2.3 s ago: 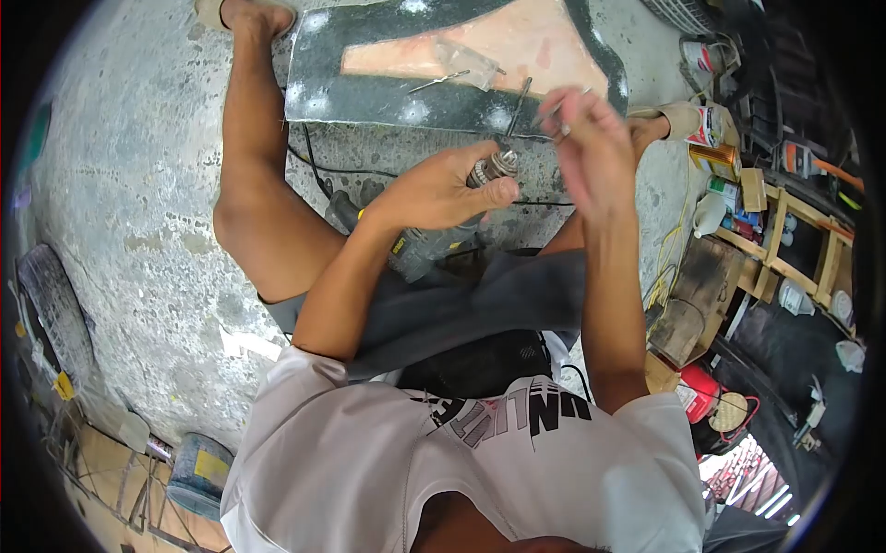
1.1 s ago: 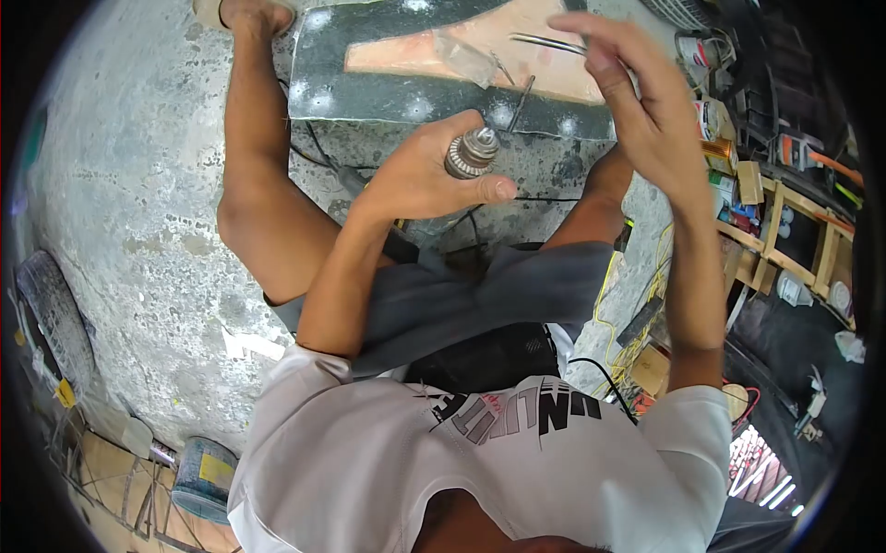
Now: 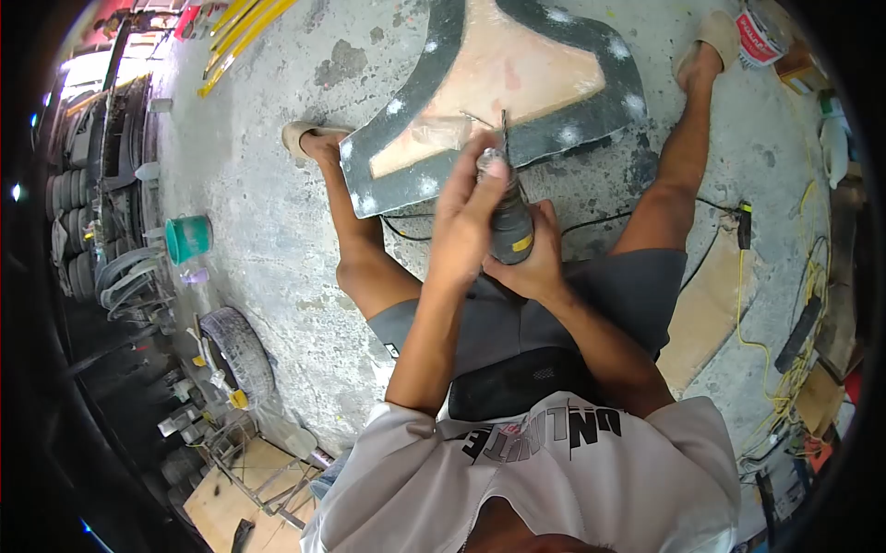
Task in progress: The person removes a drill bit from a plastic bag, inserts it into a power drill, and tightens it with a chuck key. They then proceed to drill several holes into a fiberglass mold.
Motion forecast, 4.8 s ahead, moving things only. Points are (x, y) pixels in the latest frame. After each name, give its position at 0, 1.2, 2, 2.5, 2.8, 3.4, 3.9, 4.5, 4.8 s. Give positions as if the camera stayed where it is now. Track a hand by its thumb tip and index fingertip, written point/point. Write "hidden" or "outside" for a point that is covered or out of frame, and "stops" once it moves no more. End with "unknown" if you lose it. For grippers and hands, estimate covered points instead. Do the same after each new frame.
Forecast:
gray and yellow power drill: (508, 221) (530, 247) (535, 226) (498, 252) (478, 270) (458, 275) (448, 273) (445, 266) (448, 264)
large silver twist drill bit: hidden (550, 192) (563, 185) (535, 200) (555, 267) (443, 243) (456, 229) (486, 204) (490, 207)
left hand: (498, 174)/(481, 148) (552, 259)/(528, 195) (479, 322)/(488, 264) (522, 247)/(508, 232) (502, 271)/(484, 256) (473, 281)/(447, 262) (464, 282)/(444, 248) (466, 274)/(445, 242) (467, 270)/(449, 244)
right hand: (491, 253)/(512, 213) (502, 258)/(537, 208) (515, 246)/(543, 203) (509, 282)/(517, 221) (516, 288)/(508, 263) (392, 258)/(413, 262) (435, 291)/(406, 232) (428, 279)/(407, 197) (436, 262)/(422, 192)

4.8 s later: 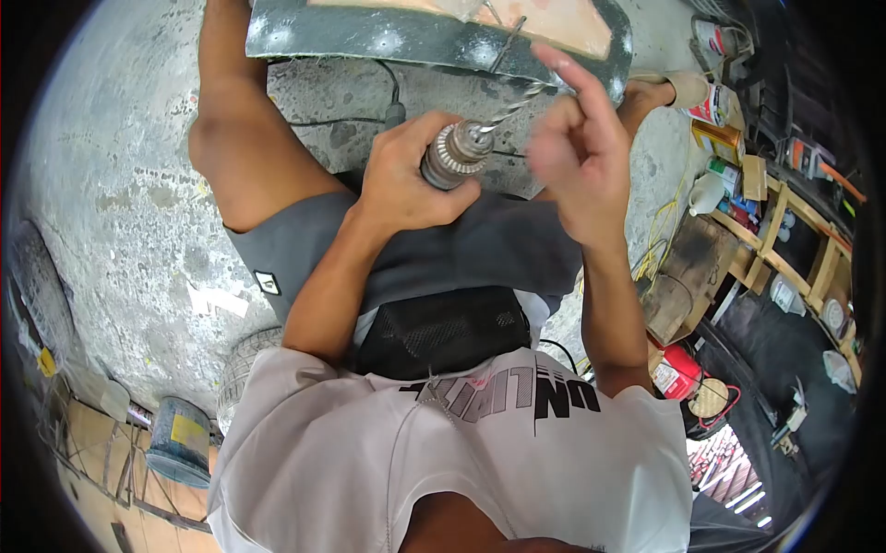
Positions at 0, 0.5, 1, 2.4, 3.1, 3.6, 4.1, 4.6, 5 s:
gray and yellow power drill: (446, 158) (357, 137) (332, 109) (384, 148) (398, 152) (401, 157) (401, 146) (395, 165) (396, 171)
large silver twist drill bit: (514, 108) (228, 45) (150, 46) (353, 35) (387, 42) (384, 41) (434, 53) (379, 59) (401, 61)
black chuck key: hidden hidden hidden (494, 115) (496, 80) (465, 129) (447, 140) (441, 128) (441, 130)
left hand: (477, 175)/(465, 131) (383, 123)/(365, 85) (247, 119)/(250, 67) (408, 126)/(401, 96) (422, 159)/(433, 118) (434, 143)/(434, 112) (435, 166)/(426, 138) (398, 184)/(417, 149) (407, 189)/(423, 157)
right hand: (499, 156)/(534, 56) (533, 130)/(533, 119) (444, 206)/(440, 202) (458, 113)/(489, 94) (447, 73)/(486, 68) (418, 131)/(450, 92) (452, 159)/(454, 129) (430, 142)/(437, 132) (436, 128)/(435, 129)

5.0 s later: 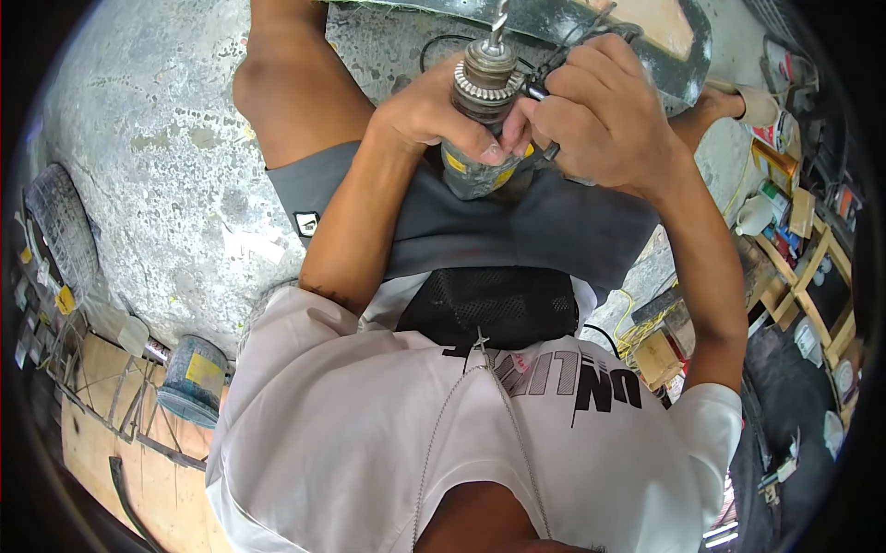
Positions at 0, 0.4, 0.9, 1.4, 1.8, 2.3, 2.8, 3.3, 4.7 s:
gray and yellow power drill: (479, 138) (490, 130) (552, 125) (579, 159) (577, 154) (482, 120) (495, 178) (521, 192) (485, 149)
large silver twist drill bit: (498, 21) (540, 23) (629, 61) (659, 120) (651, 121) (497, 2) (581, 197) (597, 212) (555, 102)
long dark drill bit: (598, 19) (598, 19) (598, 19) (598, 19) (598, 19) (598, 19) (607, 11) outside outside
black chuck key: (540, 104) (551, 86) hidden hidden hidden (601, 139) (590, 128) stops
left hand: (489, 160)/(509, 128) (533, 136)/(528, 113) (575, 129)/(556, 89) (586, 176)/(578, 127) (590, 176)/(589, 129) (527, 112)/(527, 94) (552, 223)/(556, 197) (570, 227)/(575, 205) outside
right hand: (530, 100)/(537, 102) (557, 64)/(580, 80) (619, 55)/(620, 59) (631, 101)/(624, 101) (633, 115)/(625, 111) (601, 129)/(600, 116) (623, 21)/(624, 11) (601, 3)/outside (600, 18)/(589, 7)

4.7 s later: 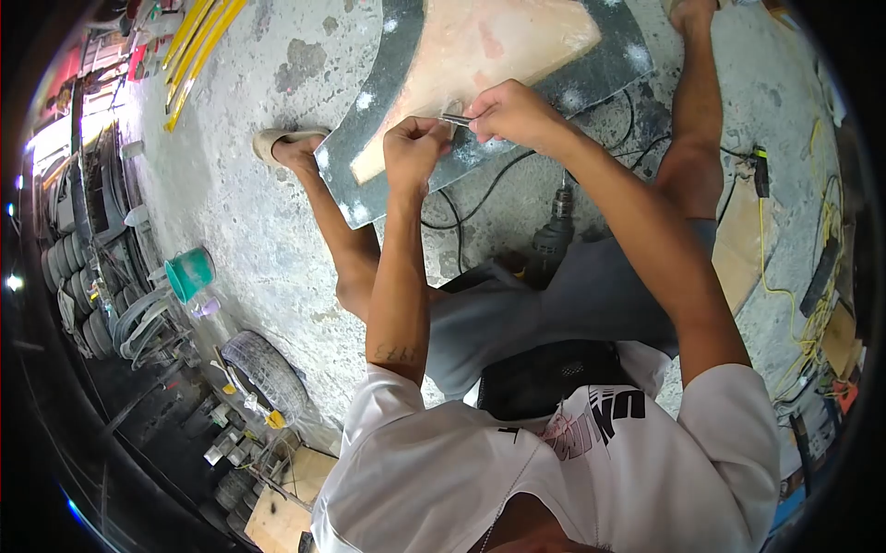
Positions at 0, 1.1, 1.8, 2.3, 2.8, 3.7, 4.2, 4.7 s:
gray and yellow power drill: (551, 242) (551, 242) (551, 242) (544, 254) (553, 254) (686, 135) (663, 117) (644, 107)
large silver twist drill bit: (565, 176) (565, 176) (565, 176) (562, 177) (549, 185) (525, 140) (529, 129) (523, 127)
small clear plastic bag: (446, 124) (397, 53) (406, 57) (406, 57) (406, 57) hidden hidden hidden
left hand: (444, 120)/(441, 127) (374, 87)/(371, 81) (543, 312)/(546, 327) (549, 281)/(564, 307) (519, 273)/(496, 243) (511, 203)/(592, 146) (488, 188)/(569, 129) (476, 187)/(554, 124)
right hand: (476, 126)/(471, 118) (484, 63)/(483, 51) (591, 364)/(561, 343) (596, 214)/(599, 198) (535, 244)/(549, 222) (646, 287)/(636, 200) (614, 255)/(594, 164) (582, 250)/(560, 162)

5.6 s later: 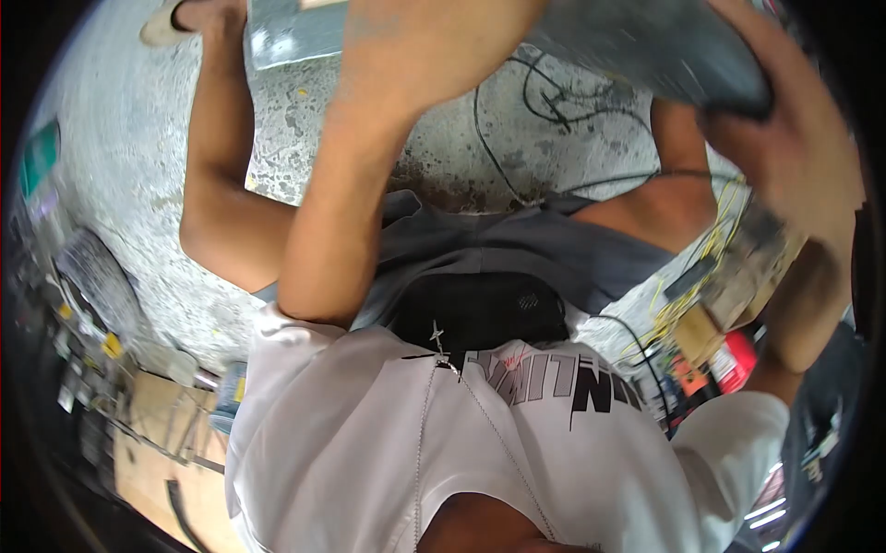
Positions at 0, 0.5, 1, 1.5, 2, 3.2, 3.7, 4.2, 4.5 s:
gray and yellow power drill: (644, 48) (635, 55) (627, 62) (608, 63) (628, 70) (627, 64) (630, 69) (622, 67) (623, 68)

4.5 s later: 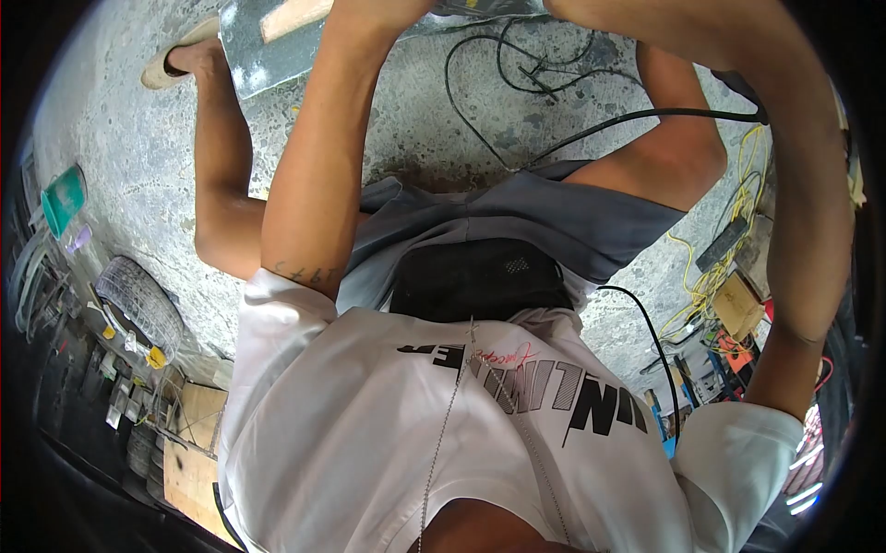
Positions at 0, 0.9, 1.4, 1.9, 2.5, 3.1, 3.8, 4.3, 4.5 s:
gray and yellow power drill: (485, 8) outside outside outside outside (308, 35) (254, 64) (178, 77) (173, 84)
large silver twist drill bit: hidden hidden hidden (363, 12) (352, 21) (261, 84) (251, 97) hidden hidden
left hand: outside outside outside outside outside (279, 42)/(262, 40) (196, 102)/(215, 45) (163, 49)/(191, 35) (143, 71)/(184, 42)
right hand: outside (628, 1)/outside outside outside outside (425, 89)/(376, 50) (284, 78)/(241, 18) (155, 141)/(184, 85) (154, 134)/(195, 94)

